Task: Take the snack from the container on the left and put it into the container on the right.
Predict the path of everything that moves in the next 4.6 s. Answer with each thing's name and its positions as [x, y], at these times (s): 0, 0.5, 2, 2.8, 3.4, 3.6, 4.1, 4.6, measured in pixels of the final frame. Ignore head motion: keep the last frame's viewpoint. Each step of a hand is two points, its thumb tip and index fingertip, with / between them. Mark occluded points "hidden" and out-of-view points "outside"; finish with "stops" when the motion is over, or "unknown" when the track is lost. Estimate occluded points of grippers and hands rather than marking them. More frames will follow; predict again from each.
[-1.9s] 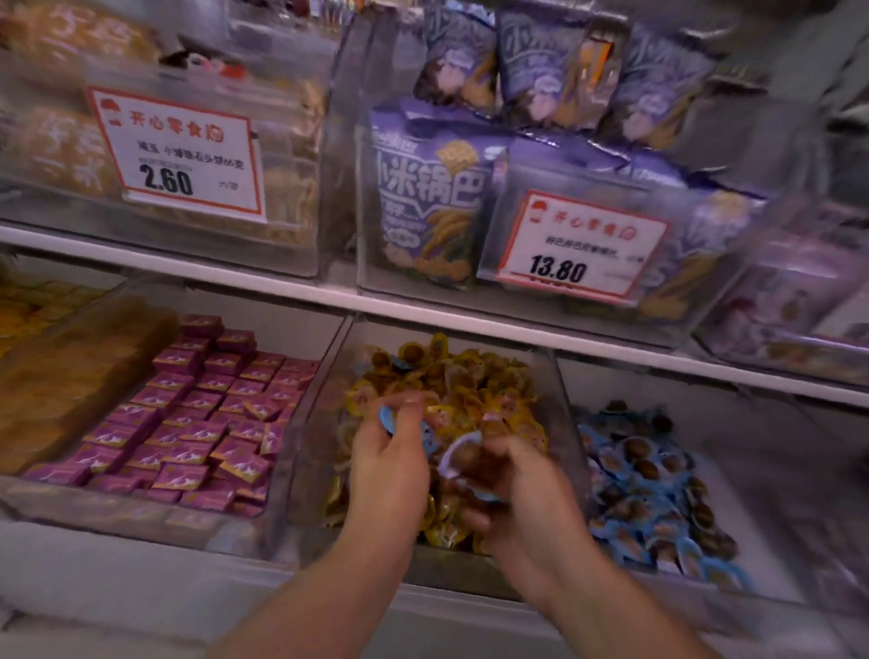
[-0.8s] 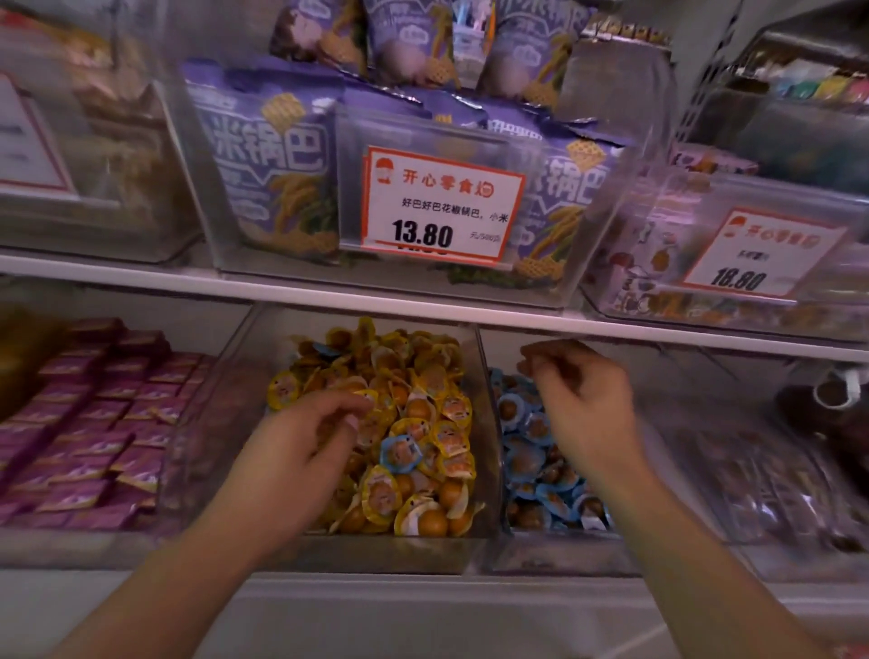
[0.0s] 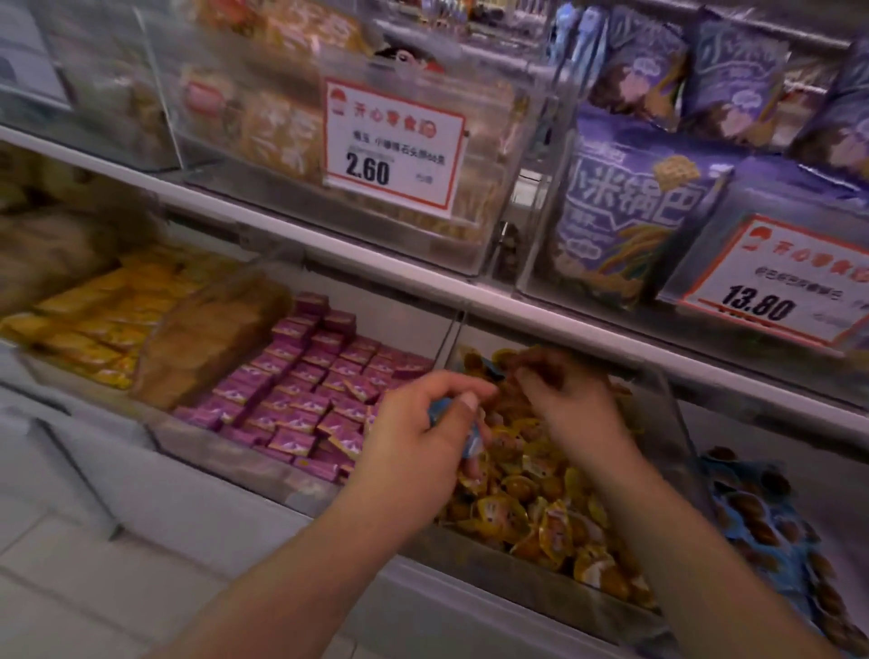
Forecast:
blue-wrapped egg snack: [456, 424] [366, 381] [396, 400] [419, 403] [524, 442] [528, 415] [604, 472] hidden
blue-wrapped egg snack: hidden hidden hidden [502, 419] [590, 457] [608, 467] hidden hidden
left hand: [467, 392]/[497, 390] [374, 352]/[391, 341] [401, 366]/[419, 359] [432, 367]/[454, 363] [540, 430]/[548, 432] [530, 397]/[541, 404] [644, 473]/[617, 391] [560, 422]/[579, 428]
right hand: [512, 368]/[499, 365] [485, 383]/[486, 371] [437, 466]/[440, 439] [501, 420]/[479, 408] [572, 456]/[559, 420] [605, 438]/[587, 424] [606, 435]/[581, 423] [716, 484]/[696, 493]

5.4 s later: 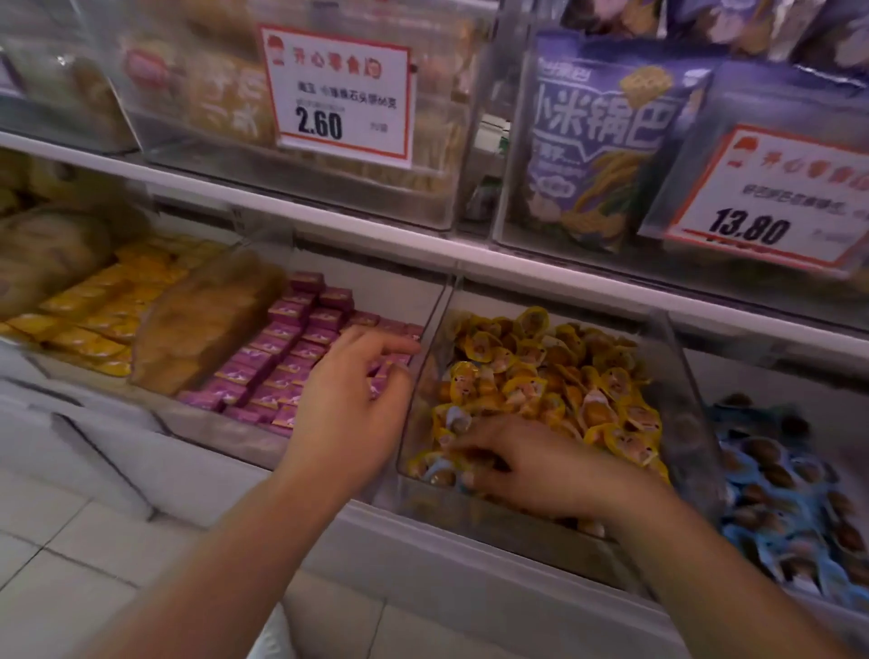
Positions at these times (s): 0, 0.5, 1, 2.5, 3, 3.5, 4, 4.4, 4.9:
handful of blue-wrapped egg snacks: [443, 469] hidden hidden [592, 392] [543, 410] [535, 400] [498, 405] [592, 412] [799, 436]
yellow-wrapped egg snack: hidden hidden hidden [565, 383] [599, 384] [585, 382] [628, 380] hidden hidden
left hand: [400, 365]/[422, 346] [402, 364]/[423, 346] [410, 371]/[427, 353] [546, 383]/[552, 365] [543, 378]/[565, 390] [544, 395]/[563, 390] [508, 364]/[511, 377] [615, 432]/[601, 351] [679, 479]/[670, 393]
right hand: [460, 472]/[441, 448] [434, 456]/[415, 470] [444, 473]/[434, 504] [572, 340]/[549, 348] [576, 378]/[547, 372] [565, 390]/[551, 363] [598, 358]/[621, 311] [595, 358]/[549, 357] [779, 378]/[790, 378]

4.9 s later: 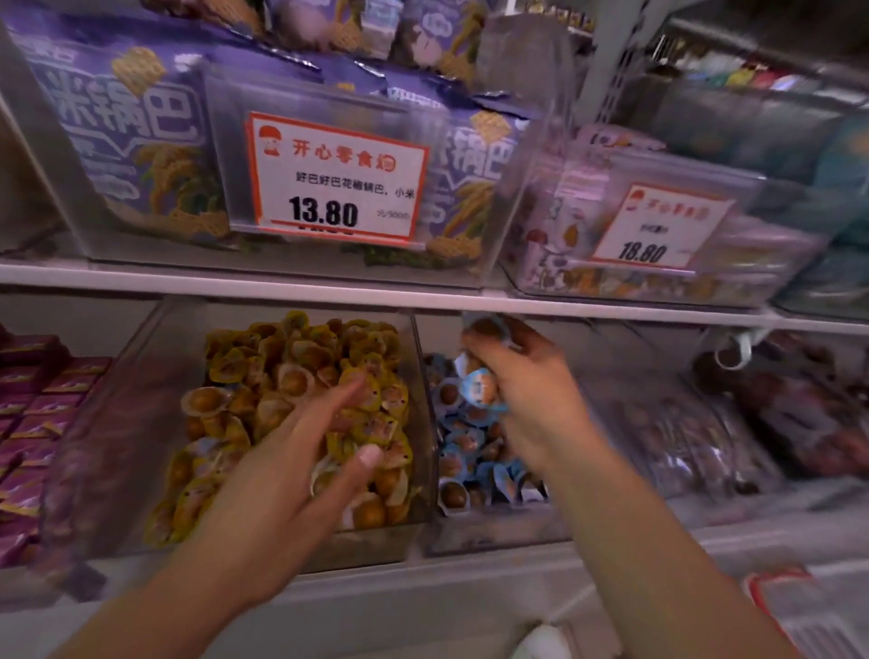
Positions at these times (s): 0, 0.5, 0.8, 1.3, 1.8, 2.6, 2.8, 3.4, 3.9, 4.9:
handful of blue-wrapped egg snacks: hidden hidden hidden hidden hidden [215, 511] [224, 471] [210, 460] [196, 434] [401, 376]
blue-wrapped egg snack: hidden hidden hidden hidden hidden hidden hidden hidden [252, 470] [395, 417]
left hand: [369, 456]/[365, 375] [248, 390]/[277, 382] [167, 450]/[211, 439] [224, 498]/[224, 521] [243, 501]/[246, 508] [224, 521]/[255, 496] [213, 481]/[254, 455] [204, 444]/[244, 413] [195, 409]/[215, 375] [352, 415]/[358, 342]
right hand: [464, 337]/[468, 336] [532, 336]/[512, 324] [251, 503]/[233, 525] [242, 458]/[261, 472] [290, 505]/[295, 521] [262, 494]/[247, 526] [239, 503]/[244, 524] [200, 533]/[207, 556] [238, 514]/[228, 478] [376, 357]/[363, 361]

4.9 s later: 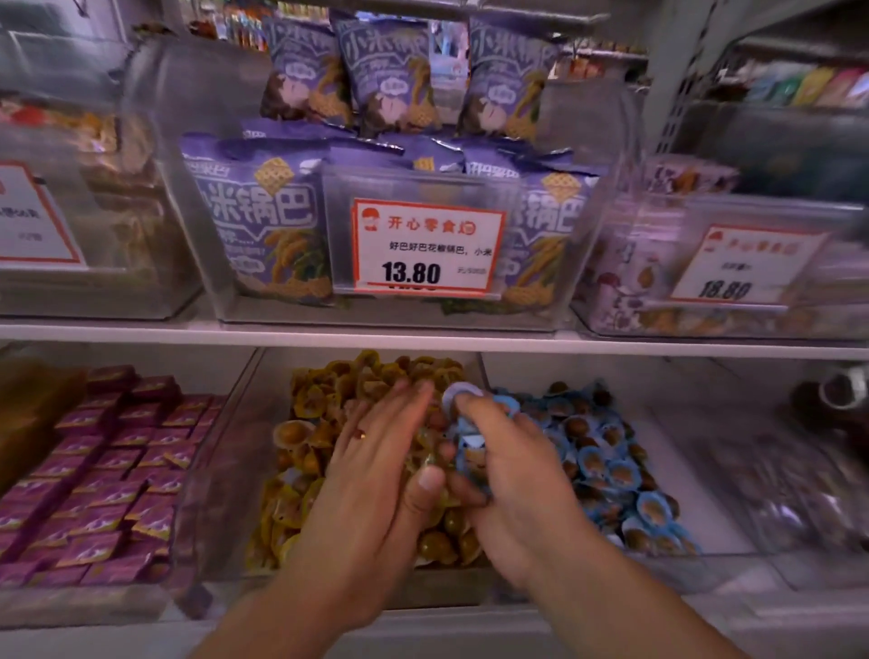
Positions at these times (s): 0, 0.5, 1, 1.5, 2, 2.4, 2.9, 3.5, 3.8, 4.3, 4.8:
blue-wrapped egg snack: hidden hidden hidden hidden hidden hidden [503, 420] [540, 436] hidden hidden hidden
left hand: [434, 456]/[436, 384] [501, 544]/[491, 468] [351, 540]/[358, 528] [459, 515]/[447, 480] [359, 518]/[323, 521] [384, 499]/[409, 453] [393, 471]/[388, 447] [509, 424]/[517, 396] [488, 533]/[473, 454] [375, 493]/[367, 455] [483, 548]/[480, 521]
right hand: [451, 398]/[438, 401] [524, 424]/[518, 402] [492, 430]/[492, 407] [490, 431]/[488, 410] [469, 516]/[458, 523] [440, 488]/[411, 477] [486, 421]/[482, 405] [510, 402]/[500, 414] [550, 422]/[550, 424] [496, 425]/[487, 440] [494, 425]/[486, 439]

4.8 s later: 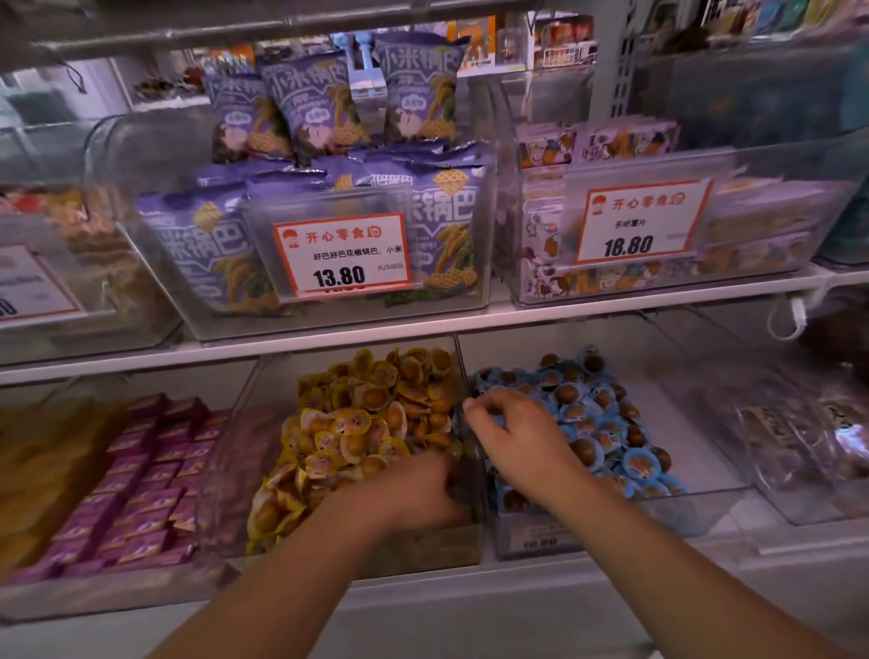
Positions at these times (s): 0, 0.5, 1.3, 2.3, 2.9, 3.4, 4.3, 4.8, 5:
blue-wrapped egg snack: hidden hidden [436, 473] [279, 413] [311, 426] [398, 420] hidden hidden hidden
yellow-wrapped egg snack: hidden hidden hidden [313, 433] [349, 459] hidden hidden hidden hidden
blue-wrapped egg snack: hidden hidden hidden [396, 415] [385, 498] [421, 437] hidden hidden hidden
left hand: [473, 513]/[471, 489] [469, 522]/[470, 447] [455, 506]/[444, 499] [296, 389]/[318, 380] [323, 438]/[338, 423] [408, 431]/[403, 360] [412, 474]/[413, 429] [342, 456]/[356, 428] [341, 449]/[356, 422]
right hand: [467, 400]/[467, 415] [467, 399]/[469, 419] [465, 399]/[469, 418] [387, 404]/[368, 400] [348, 537]/[362, 509] [384, 388]/[368, 396] [441, 432]/[424, 407] [397, 464]/[390, 428] [390, 469]/[389, 431]

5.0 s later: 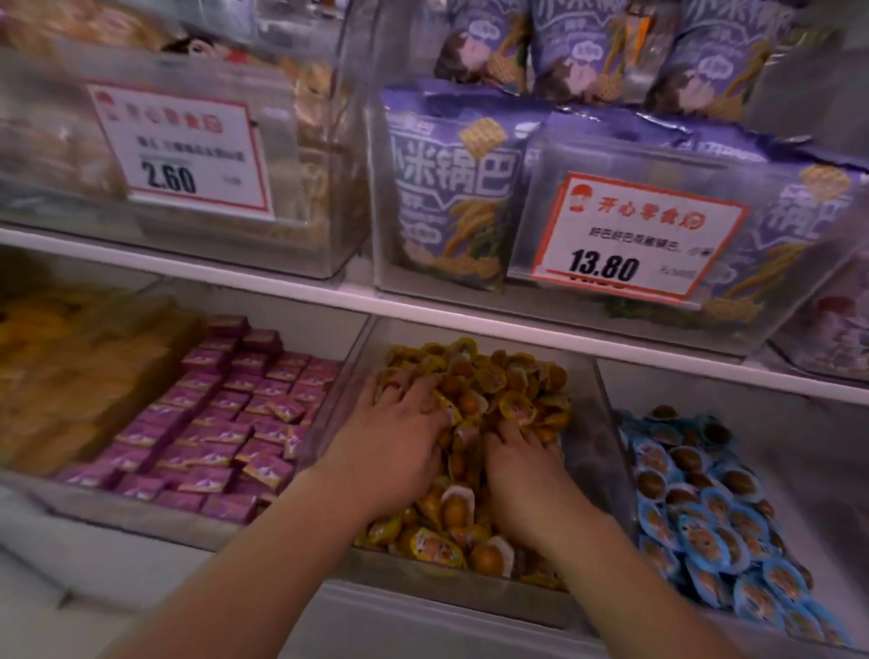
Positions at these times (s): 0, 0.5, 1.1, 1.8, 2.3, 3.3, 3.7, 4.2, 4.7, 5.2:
handful of blue-wrapped egg snacks: hidden hidden [512, 455] [523, 445] [666, 488] [671, 491] [698, 500] hidden hidden hidden
blue-wrapped egg snack: hidden hidden hidden [532, 548] [531, 549] [560, 443] [685, 463] hidden hidden hidden
left hand: [440, 444]/[453, 417] [459, 441]/[455, 409] [452, 430]/[443, 410] [502, 435]/[508, 405] [543, 558]/[545, 513] [581, 454]/[566, 438] [727, 519]/[715, 401] [561, 504]/[565, 436] [491, 451]/[476, 433] [549, 521]/[558, 440]
right hand: [475, 479]/[477, 435] [481, 466]/[475, 454] [480, 461]/[490, 429] [518, 394]/[492, 406] [651, 446]/[639, 446] [658, 459]/[643, 457] [679, 459]/[655, 461] [662, 468]/[641, 448] [622, 475]/[599, 461] [626, 477]/[602, 464]

